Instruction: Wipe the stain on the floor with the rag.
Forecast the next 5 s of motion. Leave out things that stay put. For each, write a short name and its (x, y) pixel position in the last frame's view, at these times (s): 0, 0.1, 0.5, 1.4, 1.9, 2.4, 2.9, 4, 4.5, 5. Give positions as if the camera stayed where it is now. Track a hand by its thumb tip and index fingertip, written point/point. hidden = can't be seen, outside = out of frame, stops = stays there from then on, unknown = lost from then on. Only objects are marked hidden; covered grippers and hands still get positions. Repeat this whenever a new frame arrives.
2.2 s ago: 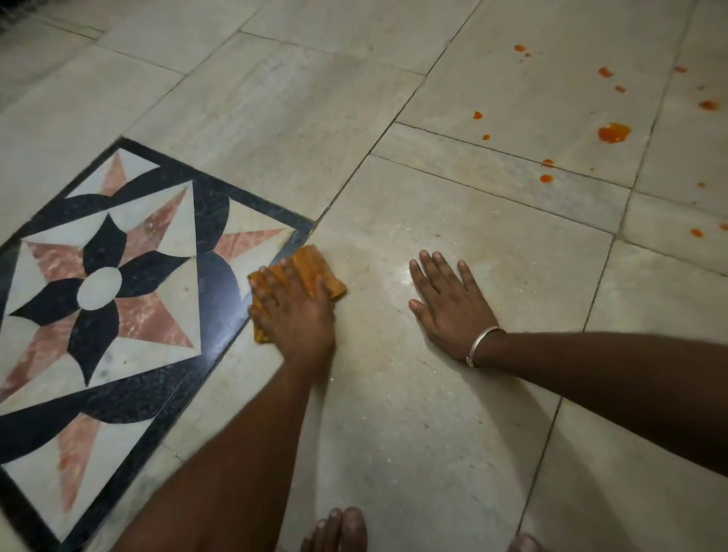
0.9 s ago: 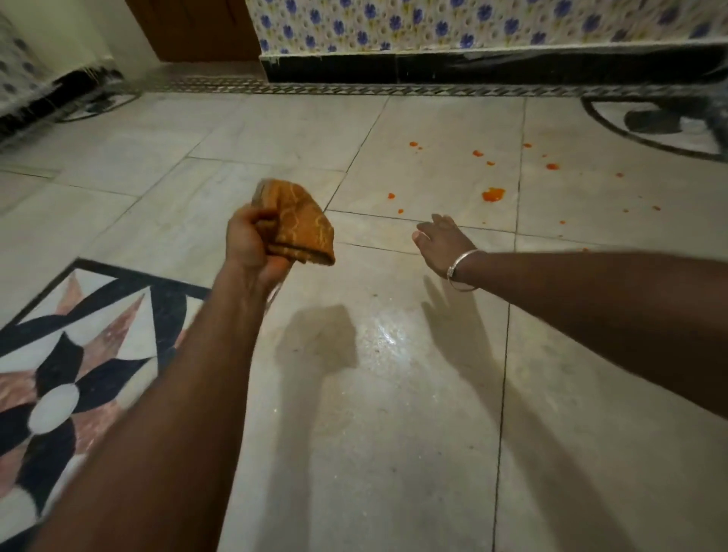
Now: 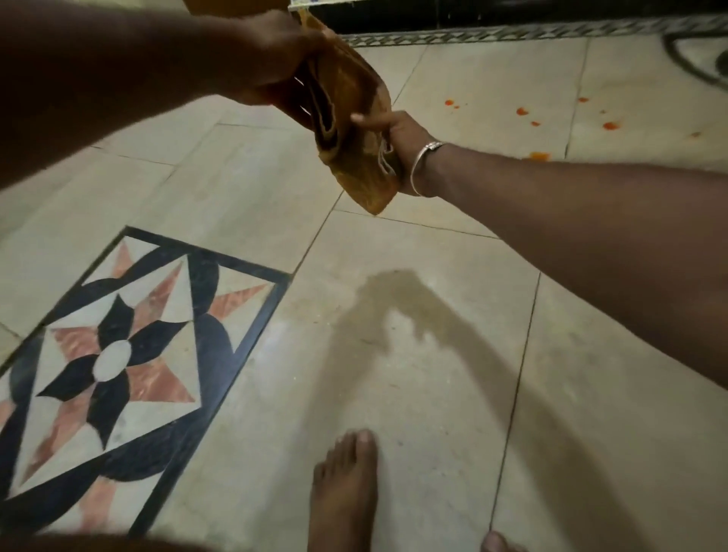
orange patterned rag: (350, 114) (362, 126) (409, 141) (544, 73) (503, 155) (486, 203) (482, 207) (471, 203) (469, 211) (441, 200)
right hand: (348, 126)/(347, 138) (363, 154)/(371, 167) (431, 161)/(439, 172) (555, 43)/(535, 60) (507, 156)/(506, 147) (519, 231)/(541, 203) (519, 234)/(544, 211) stops

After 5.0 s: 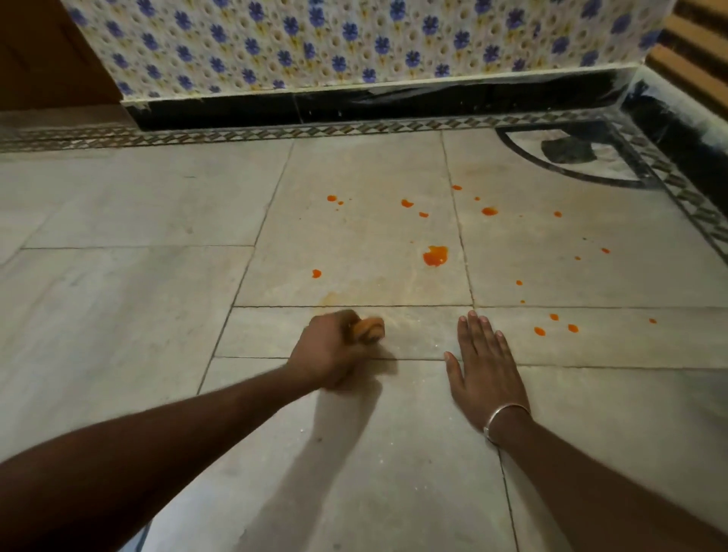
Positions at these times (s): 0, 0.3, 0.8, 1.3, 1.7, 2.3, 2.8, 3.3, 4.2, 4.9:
orange patterned rag: (357, 336) (331, 307) (342, 297) (329, 308) (273, 310) (284, 332) (248, 330) (351, 387) (628, 188) (683, 309)
left hand: (370, 346)/(360, 339) (319, 280)/(322, 284) (369, 301)/(361, 270) (369, 308)/(336, 277) (301, 299)/(265, 284) (315, 322)/(277, 303) (294, 325)/(241, 304) (352, 372)/(346, 386) (622, 137)/(607, 125) (680, 270)/(655, 270)
right hand: (451, 353)/(466, 320) (416, 322)/(429, 295) (379, 312)/(388, 285) (378, 313)/(388, 284) (377, 314)/(387, 285) (378, 315)/(389, 286) (378, 315)/(388, 286) (388, 365)/(383, 369) (675, 161)/(665, 142) (723, 282)/outside

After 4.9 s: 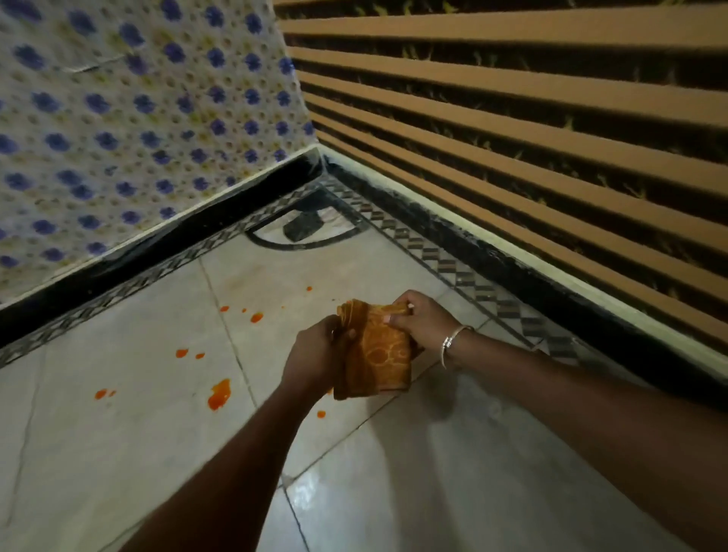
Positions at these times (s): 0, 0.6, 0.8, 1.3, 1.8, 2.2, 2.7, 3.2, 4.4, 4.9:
orange patterned rag: (374, 348) (390, 329) (375, 336) (361, 358) (357, 358) (361, 339) (378, 346) (390, 357) (315, 380) (314, 378)
left hand: (350, 326)/(344, 329) (418, 329)/(407, 300) (401, 332)/(383, 308) (392, 356)/(369, 328) (386, 352)/(361, 327) (386, 333)/(365, 311) (422, 364)/(390, 325) (394, 355)/(395, 359) (347, 367)/(329, 340) (345, 364)/(324, 338)
right hand: (383, 315)/(392, 311) (427, 331)/(428, 305) (426, 332)/(428, 305) (426, 333)/(429, 305) (426, 333)/(429, 305) (425, 333)/(428, 305) (425, 333)/(428, 305) (425, 334)/(428, 304) (368, 372)/(365, 340) (369, 371)/(366, 340)

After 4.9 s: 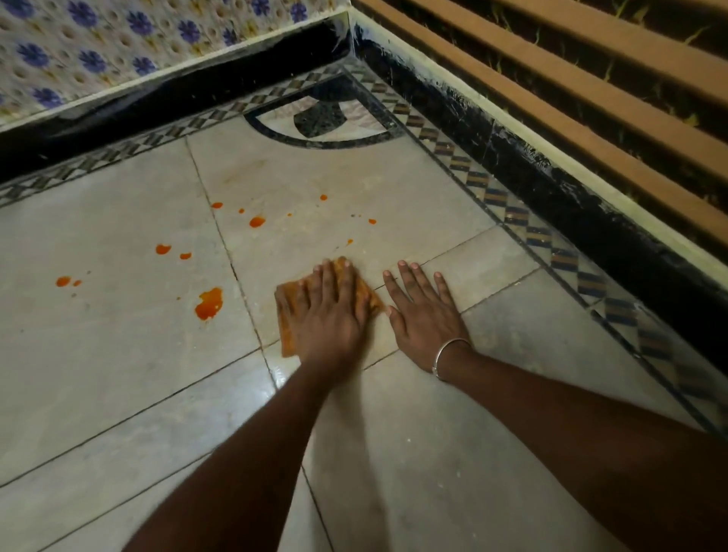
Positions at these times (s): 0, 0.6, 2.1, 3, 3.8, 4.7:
orange patterned rag: (326, 306) (298, 331) (366, 298) (309, 296) (361, 228) (359, 224)
left hand: (366, 295)/(342, 261) (332, 307)/(300, 281) (330, 282)/(358, 277) (274, 263)/(267, 241) (336, 198)/(318, 183) (391, 222)/(377, 196)
right hand: (392, 307)/(391, 271) (392, 307)/(391, 271) (393, 232)/(360, 274) (311, 272)/(316, 262) (383, 204)/(381, 208) (409, 233)/(415, 204)

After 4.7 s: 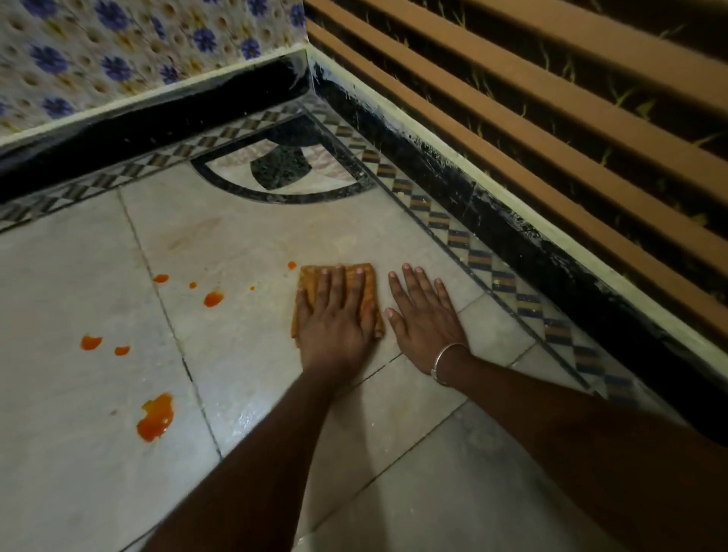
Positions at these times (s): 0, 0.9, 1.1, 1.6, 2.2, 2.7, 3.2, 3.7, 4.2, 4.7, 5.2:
orange patterned rag: (337, 304) (341, 322) (291, 333) (326, 374) (215, 398) (208, 398) (193, 403) (129, 430) (94, 465) (99, 469) (38, 489)
left hand: (374, 303)/(355, 268) (381, 324)/(354, 284) (332, 322)/(290, 295) (350, 382)/(330, 345) (174, 391)/(200, 387) (177, 397)/(162, 377) (204, 399)/(165, 376) (172, 407)/(133, 379) (137, 426)/(87, 414) (137, 428)/(83, 427) (87, 441)/(25, 443)
right hand: (393, 309)/(397, 273) (393, 309)/(396, 273) (394, 309)/(397, 274) (394, 311)/(397, 277) (267, 360)/(262, 332) (213, 356)/(236, 358) (248, 386)/(234, 367) (241, 404)/(232, 357) stops

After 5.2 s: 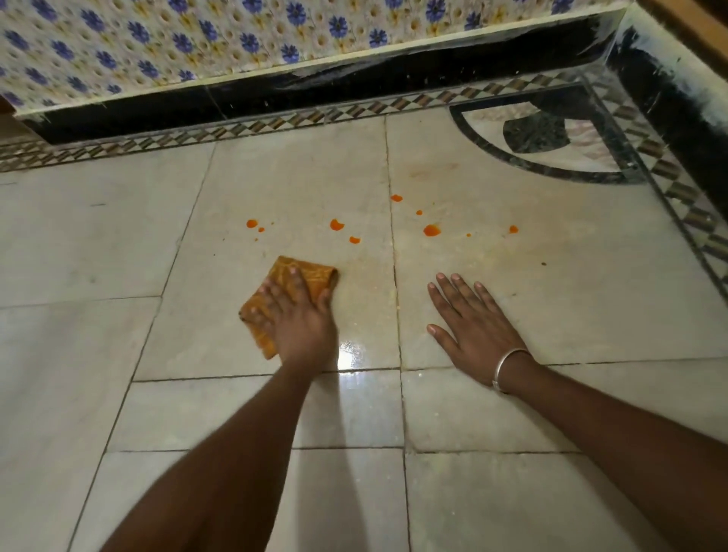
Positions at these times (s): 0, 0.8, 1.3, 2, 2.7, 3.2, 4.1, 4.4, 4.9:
orange patterned rag: (288, 304) (354, 308) (455, 196) (490, 204) (490, 151) (459, 144) (535, 197) (529, 229) (499, 236)
left hand: (322, 290)/(289, 272) (322, 279)/(352, 284) (428, 146)/(454, 180) (412, 141)/(437, 173) (470, 126)/(459, 90) (442, 121)/(429, 112) (480, 208)/(503, 204) (545, 215)/(536, 192) (546, 232)/(529, 204)
right hand: (434, 324)/(436, 284) (436, 317)/(433, 284) (478, 138)/(454, 162) (514, 153)/(496, 147) (502, 146)/(510, 81) (481, 131)/(493, 104) (567, 220)/(551, 207) (578, 237)/(590, 209) (570, 243)/(591, 217)

